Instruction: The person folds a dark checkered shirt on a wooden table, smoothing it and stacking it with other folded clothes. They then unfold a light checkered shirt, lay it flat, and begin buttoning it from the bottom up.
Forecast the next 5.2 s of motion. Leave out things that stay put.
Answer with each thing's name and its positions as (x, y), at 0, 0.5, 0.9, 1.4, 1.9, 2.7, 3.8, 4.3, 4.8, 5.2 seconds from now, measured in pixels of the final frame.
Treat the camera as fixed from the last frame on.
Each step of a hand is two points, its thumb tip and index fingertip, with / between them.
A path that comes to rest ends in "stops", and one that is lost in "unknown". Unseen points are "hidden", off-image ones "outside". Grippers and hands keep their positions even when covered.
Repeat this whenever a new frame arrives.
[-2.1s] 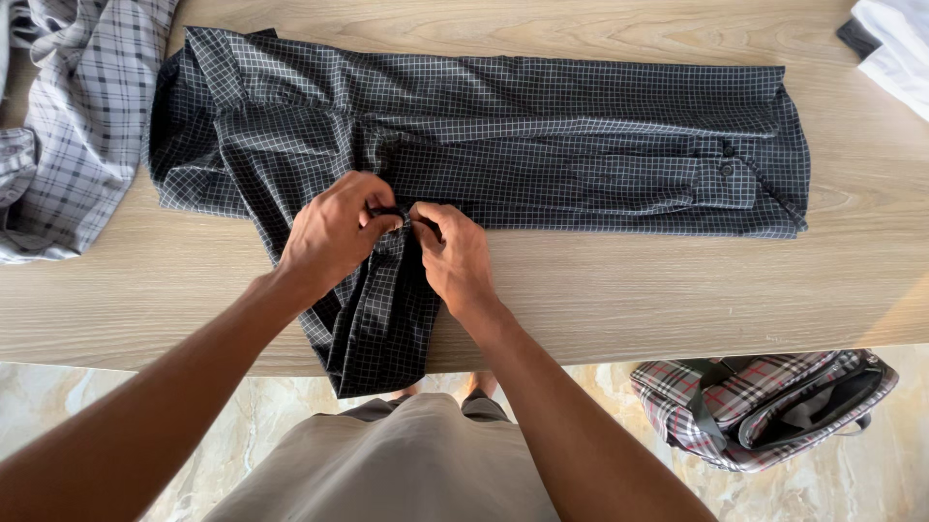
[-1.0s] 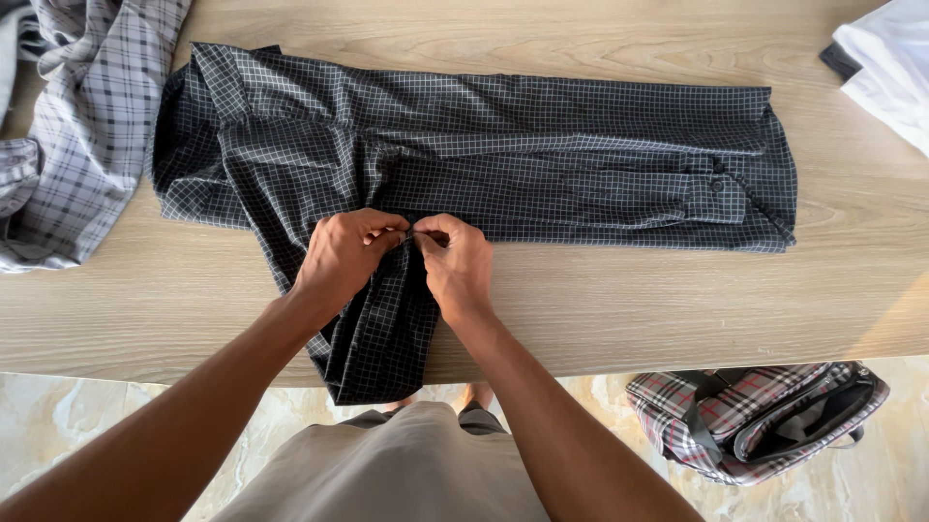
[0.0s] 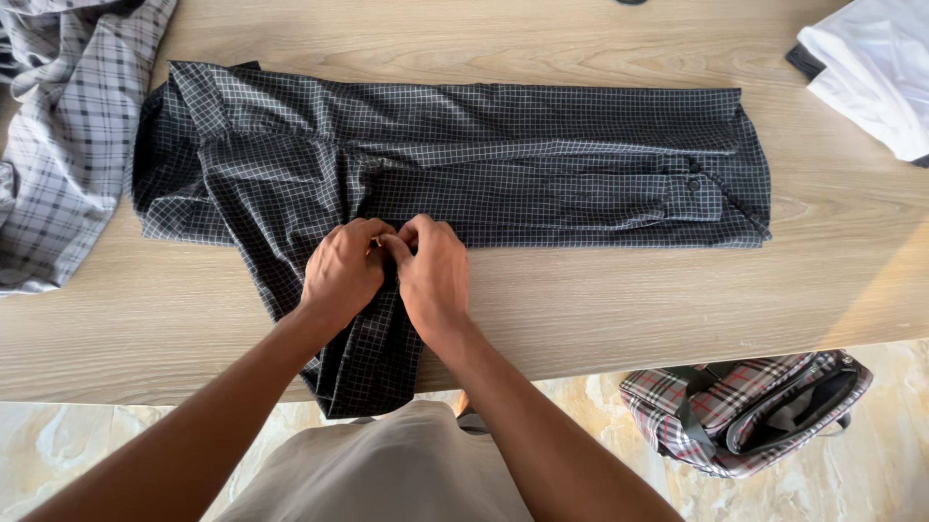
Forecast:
dark checkered shirt: (433, 174) (428, 158) (429, 154) (433, 164) (432, 163) (423, 161) (428, 163) (429, 156) (431, 155) (437, 150)
left hand: (380, 244)/(388, 234) (377, 227)/(379, 226) (391, 232)/(391, 224) (395, 241)/(390, 232) (391, 238)/(387, 226) (383, 227)/(385, 219) (392, 228)/(395, 213) (393, 211)/(388, 198) (317, 189)/(317, 175) (288, 268)/(282, 276)
right hand: (389, 240)/(405, 245) (388, 230)/(400, 243) (403, 230)/(400, 235) (408, 235)/(407, 235) (392, 235)/(397, 239) (399, 223)/(395, 227) (397, 235)/(397, 232) (409, 211)/(417, 208) (434, 198)/(426, 199) (439, 187)/(445, 168)

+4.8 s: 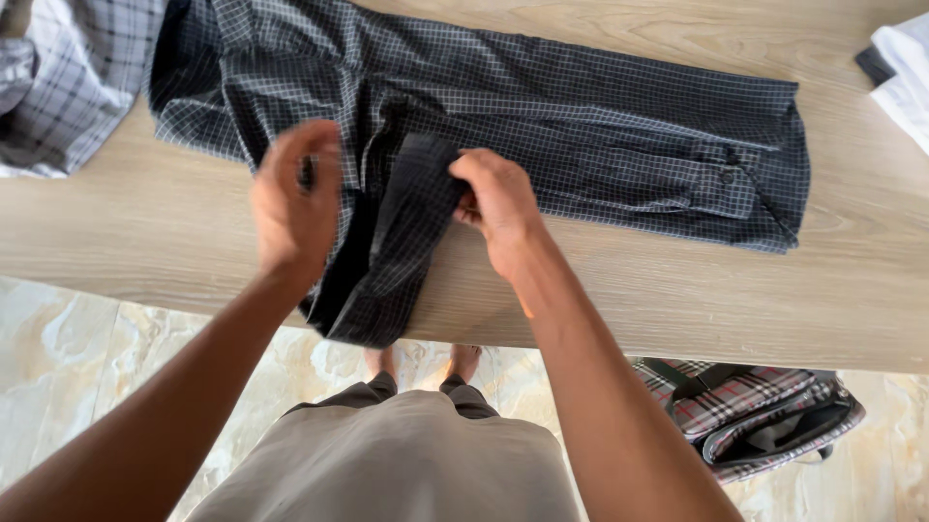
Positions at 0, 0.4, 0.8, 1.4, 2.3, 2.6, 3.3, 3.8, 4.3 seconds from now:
dark checkered shirt: (457, 119) (463, 115) (429, 111) (361, 141) (500, 221) (528, 216) (447, 84) (455, 94) (451, 110)
left hand: (333, 140)/(334, 125) (295, 221)/(287, 230) (230, 197)/(234, 202) (185, 213)/(203, 210) (329, 204)/(333, 200) (352, 209)/(341, 125) (325, 39)/(307, 46) (334, 7)/(316, 39) outside
right hand: (454, 165)/(446, 166) (463, 154)/(471, 135) (519, 162)/(523, 163) (466, 278)/(470, 259) (741, 281)/(702, 259) (875, 220)/(811, 213) (811, 3)/(815, 73) (731, 100)/(727, 116) (731, 97)/(743, 104)

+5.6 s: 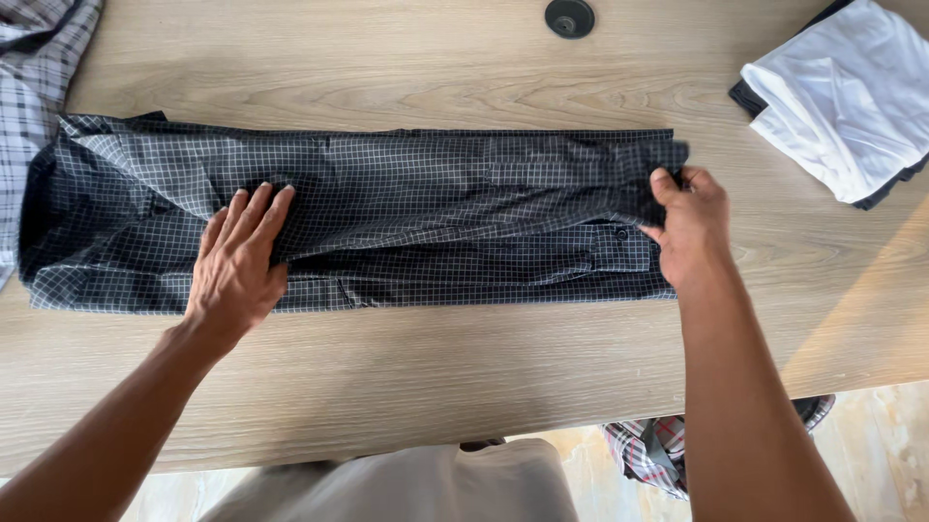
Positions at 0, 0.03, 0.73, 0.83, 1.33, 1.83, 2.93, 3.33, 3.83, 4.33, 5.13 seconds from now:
dark checkered shirt: (363, 218) (362, 218) (353, 222) (348, 221) (329, 211) (338, 216) (328, 229) (327, 228) (336, 229) (338, 224) (398, 234)
left hand: (279, 264)/(284, 192) (284, 268)/(283, 193) (358, 241)/(361, 199) (360, 234)/(354, 185) (188, 186)/(166, 148) (115, 145)/(127, 141) (128, 148)/(137, 150) (118, 114)/(130, 118) (185, 138)/(196, 136) (141, 105)/(144, 95) (332, 236)/(313, 182)
right hand: (657, 170)/(658, 168) (659, 166)/(660, 163) (439, 209)/(454, 184) (412, 219)/(430, 180) (464, 213)/(494, 166) (351, 162)/(356, 138) (385, 150)/(387, 150) (399, 135)/(393, 141) (338, 144)/(341, 145) (351, 132)/(364, 114) (584, 204)/(620, 159)

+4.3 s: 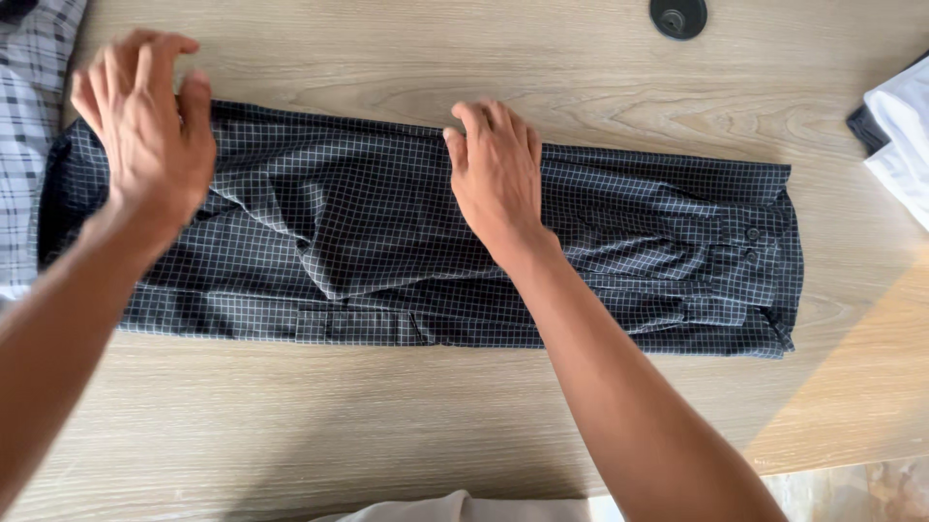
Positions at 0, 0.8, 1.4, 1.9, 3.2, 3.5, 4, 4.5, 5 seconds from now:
dark checkered shirt: (424, 236) (491, 252) (521, 244) (522, 256) (563, 288) (522, 265) (530, 285) (586, 294) (639, 279)
left hand: (198, 86)/(200, 71) (439, 265)/(409, 194) (449, 237)/(410, 186) (688, 295)/(694, 248) (679, 254)/(641, 265) (653, 281)/(602, 262) (621, 281)/(576, 234) (737, 281)/(672, 218) (749, 269)/(646, 225)
right hand: (448, 133)/(461, 110) (706, 237)/(750, 189) (807, 259)/(850, 218) (806, 254)/(818, 264) (780, 269)/(763, 223) (678, 290)/(699, 235) (727, 262)/(771, 210) (807, 276)/(780, 265) (889, 269)/(824, 219)

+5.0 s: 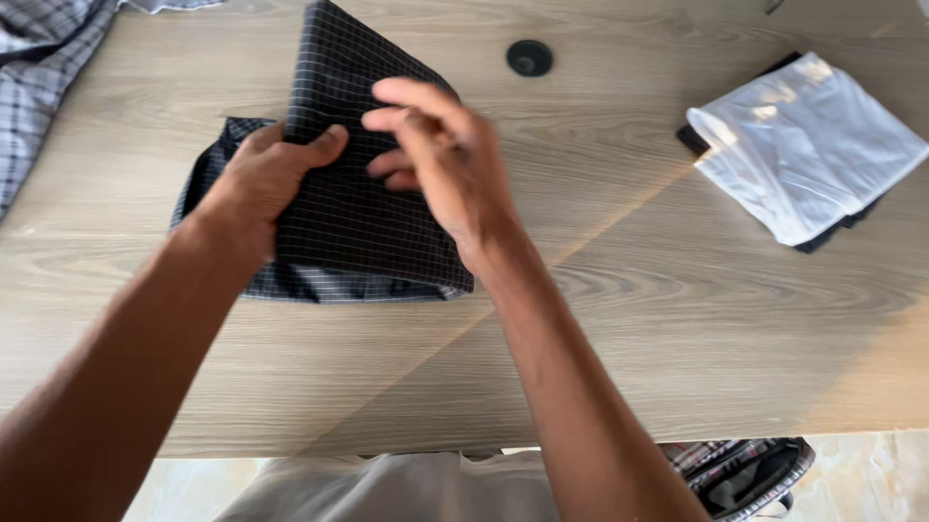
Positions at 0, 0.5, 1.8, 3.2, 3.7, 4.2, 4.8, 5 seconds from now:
dark checkered shirt: (356, 188) (282, 192) (293, 184) (298, 183) (311, 175) (320, 198) (390, 232) (517, 230)
left hand: (340, 126)/(326, 129) (197, 158)/(217, 171) (275, 162)/(263, 118) (217, 160)/(240, 142) (288, 218)/(266, 169) (268, 220)/(226, 197) (348, 239)/(308, 189) (467, 242)/(425, 177)
right hand: (410, 109)/(387, 88) (321, 212)/(358, 168) (381, 198)/(445, 200) (357, 201)/(389, 194) (325, 215)/(357, 173) (370, 225)/(433, 231) (435, 245)/(458, 234) (563, 247)/(578, 225)

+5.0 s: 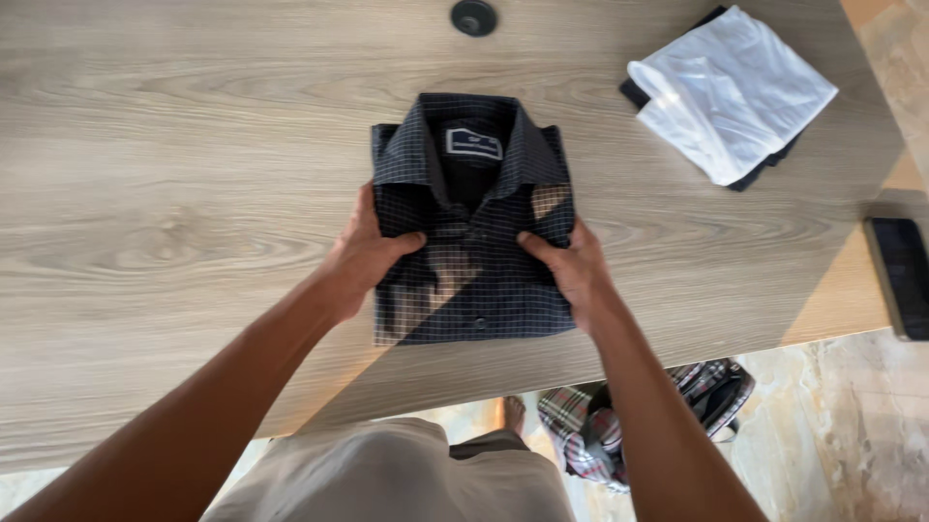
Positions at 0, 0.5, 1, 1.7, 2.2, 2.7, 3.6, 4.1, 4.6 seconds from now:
dark checkered shirt: (473, 225) (705, 229) (719, 234) (706, 191) (679, 180) (677, 188) (705, 175) stops
stack of folded white and dark clothes: (730, 94) (730, 94) (730, 94) (699, 48) (690, 33) (662, 33) (670, 35) stops
left hand: (424, 241)/(377, 178) (644, 269)/(587, 198) (655, 273)/(606, 217) (630, 167)/(592, 163) (617, 148)/(582, 139) (609, 152)/(573, 159) (612, 132)/(578, 105) (623, 186)/(608, 142) (513, 191)/(505, 194)
right hand: (520, 238)/(535, 214) (742, 232)/(775, 196) (754, 228)/(763, 207) (727, 72)/(723, 86) (689, 37)/(678, 52) (640, 59)/(620, 78) (694, 178)/(720, 151) (691, 170)/(713, 137) (605, 134)/(616, 105)

